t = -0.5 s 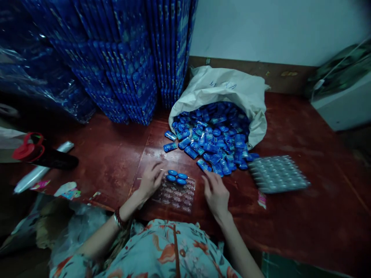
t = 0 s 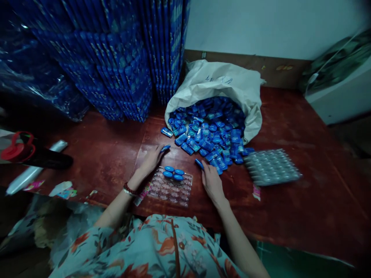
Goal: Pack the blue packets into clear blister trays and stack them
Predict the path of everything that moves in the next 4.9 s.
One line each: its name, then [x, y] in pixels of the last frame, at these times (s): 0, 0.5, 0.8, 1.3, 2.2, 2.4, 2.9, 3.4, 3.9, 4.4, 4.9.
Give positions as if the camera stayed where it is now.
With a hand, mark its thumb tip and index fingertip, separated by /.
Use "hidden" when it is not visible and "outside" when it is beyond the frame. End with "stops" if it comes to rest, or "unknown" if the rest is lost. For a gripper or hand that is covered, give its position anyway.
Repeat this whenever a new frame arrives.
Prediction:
blue packet: [165, 148] [161, 181] [169, 181] [174, 176] stops
blue packet: [199, 164] [180, 185] [180, 182] [184, 177] stops
blue packet: hidden hidden hidden hidden [169, 149] [151, 171] [172, 182] stops
blue packet: hidden hidden hidden hidden [205, 162] [201, 187] [183, 183] stops
blue packet: hidden hidden hidden hidden hidden hidden hidden [188, 149] [189, 149] [150, 172] [171, 190]
blue packet: hidden hidden hidden hidden hidden hidden hidden [214, 168] [212, 170] [198, 194] [183, 192]
left hand: [164, 152]/[166, 147] [156, 184]/[161, 178] [165, 185]/[171, 182] [175, 182]/[179, 181] [168, 150]/[168, 148] [151, 171]/[151, 167] [168, 187]/[175, 182] [174, 186]/[179, 180] [187, 152]/[189, 143] [150, 172]/[149, 172] [166, 194]/[174, 189]
right hand: [202, 172]/[200, 161] [187, 191]/[181, 183] [181, 186]/[176, 182] [185, 181]/[179, 174] [204, 161]/[204, 155] [206, 187]/[205, 180] [187, 185]/[183, 183] [196, 184]/[192, 177] [210, 174]/[213, 167] [201, 198]/[200, 191] [190, 196]/[181, 190]

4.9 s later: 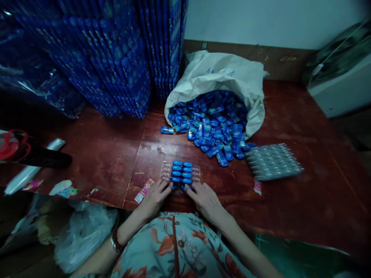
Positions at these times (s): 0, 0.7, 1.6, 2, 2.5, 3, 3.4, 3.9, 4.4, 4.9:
blue packet: [167, 130] [167, 130] [154, 156] [154, 182] [173, 191] [173, 188] stops
blue packet: [221, 158] [221, 158] [215, 181] [197, 195] [185, 193] [184, 189] stops
blue packet: hidden hidden hidden hidden hidden hidden hidden [189, 144] [155, 155] [160, 160]
blue packet: hidden hidden hidden hidden hidden hidden hidden [216, 168] [207, 164] [195, 163]
left hand: [169, 190]/[176, 185] [163, 156]/[167, 149] [155, 158]/[154, 150] [151, 183]/[154, 174] [170, 201]/[179, 195] [169, 179]/[176, 172] [201, 145]/[204, 141] [189, 146]/[191, 144] [154, 156]/[154, 150] [154, 163]/[159, 157]
right hand: [193, 191]/[184, 186] [204, 183]/[198, 175] [219, 186]/[218, 182] [202, 199]/[201, 193] [187, 199]/[181, 195] [199, 183]/[194, 173] [205, 145]/[203, 135] [222, 167]/[221, 164] [213, 166]/[212, 161] [203, 167]/[194, 160]

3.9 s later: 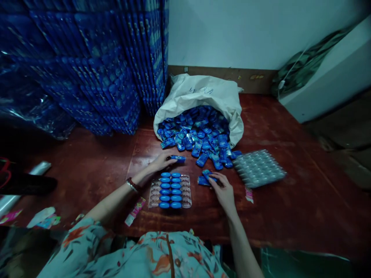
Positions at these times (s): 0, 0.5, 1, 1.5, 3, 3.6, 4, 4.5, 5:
blue packet: [177, 158] [143, 173] [148, 177] [154, 175] stops
blue packet: [205, 180] [196, 176] [185, 176] stops
blue packet: hidden hidden hidden hidden [149, 185] [152, 182] [153, 183] [155, 177] [155, 177]
left hand: [177, 160]/[179, 158] [143, 173]/[144, 167] [143, 180]/[148, 174] [153, 176]/[158, 178] [142, 189]/[145, 183] [150, 187]/[160, 181] [150, 188]/[159, 181] [171, 154]/[170, 156] [177, 145]/[182, 144]
right hand: [210, 178]/[209, 176] [201, 178]/[201, 173] [192, 180]/[183, 174] [191, 180]/[180, 175] [190, 190]/[185, 183] [188, 188]/[180, 185] [189, 188]/[182, 180] [200, 162]/[198, 163] [198, 158]/[201, 157]

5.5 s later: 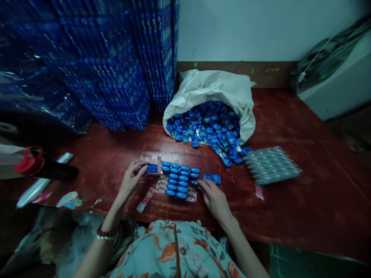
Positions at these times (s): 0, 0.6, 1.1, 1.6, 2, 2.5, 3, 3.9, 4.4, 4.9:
blue packet: [151, 168] [157, 177] [160, 174] [161, 172] stops
blue packet: hidden hidden hidden hidden hidden [175, 137] [151, 179] [159, 179] [161, 178] [163, 176]
blue packet: hidden hidden hidden hidden hidden [211, 162] [195, 188] [189, 184] [192, 183] [192, 183]
left hand: [146, 167]/[148, 163] [157, 181]/[160, 174] [156, 181]/[164, 178] [160, 176]/[164, 172] [186, 140]/[185, 135] [172, 140]/[173, 138] [146, 181]/[148, 178] [158, 184]/[164, 184] [165, 173]/[167, 169] [178, 141]/[177, 136]
right hand: [203, 188]/[197, 182] [198, 184]/[193, 179] [195, 187]/[188, 184] [195, 182]/[192, 175] [199, 146]/[189, 140] [213, 159]/[214, 159] [201, 194]/[200, 188] [194, 188]/[187, 187] [204, 168]/[201, 163] [201, 148]/[204, 146]

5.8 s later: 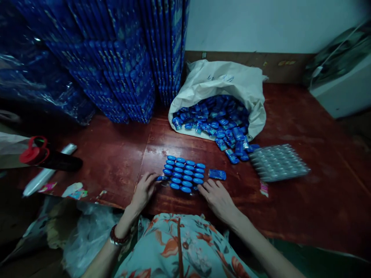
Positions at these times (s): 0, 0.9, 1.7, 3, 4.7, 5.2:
clear blister tray: [183, 175] [183, 175] [191, 171] [191, 172] [189, 161] [171, 158]
blue packet: [217, 175] [217, 175] [217, 175] [213, 192] hidden hidden
blue packet: [162, 178] [168, 177] [174, 173] [174, 174] hidden hidden
blue packet: [197, 188] [197, 188] hidden [207, 183] hidden hidden
left hand: [157, 180]/[161, 176] [168, 181]/[175, 178] [174, 178]/[182, 174] [155, 150]/[154, 146] [180, 160]/[173, 151] unknown
right hand: [205, 190]/[198, 186] [197, 189]/[197, 191] [203, 183]/[203, 183] [219, 198]/[216, 190] unknown

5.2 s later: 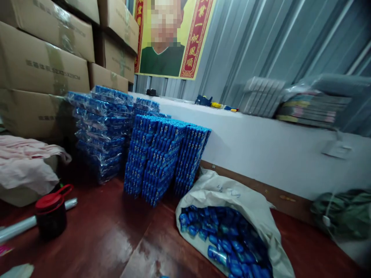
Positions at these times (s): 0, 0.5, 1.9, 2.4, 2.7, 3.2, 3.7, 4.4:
clear blister tray: outside [142, 260] [171, 203] [173, 201] [173, 201] [173, 198] [174, 202] [174, 202]
bunch of blue packets: hidden hidden hidden hidden hidden hidden [201, 232] outside
bunch of blue packets: hidden hidden hidden hidden hidden hidden [234, 271] outside

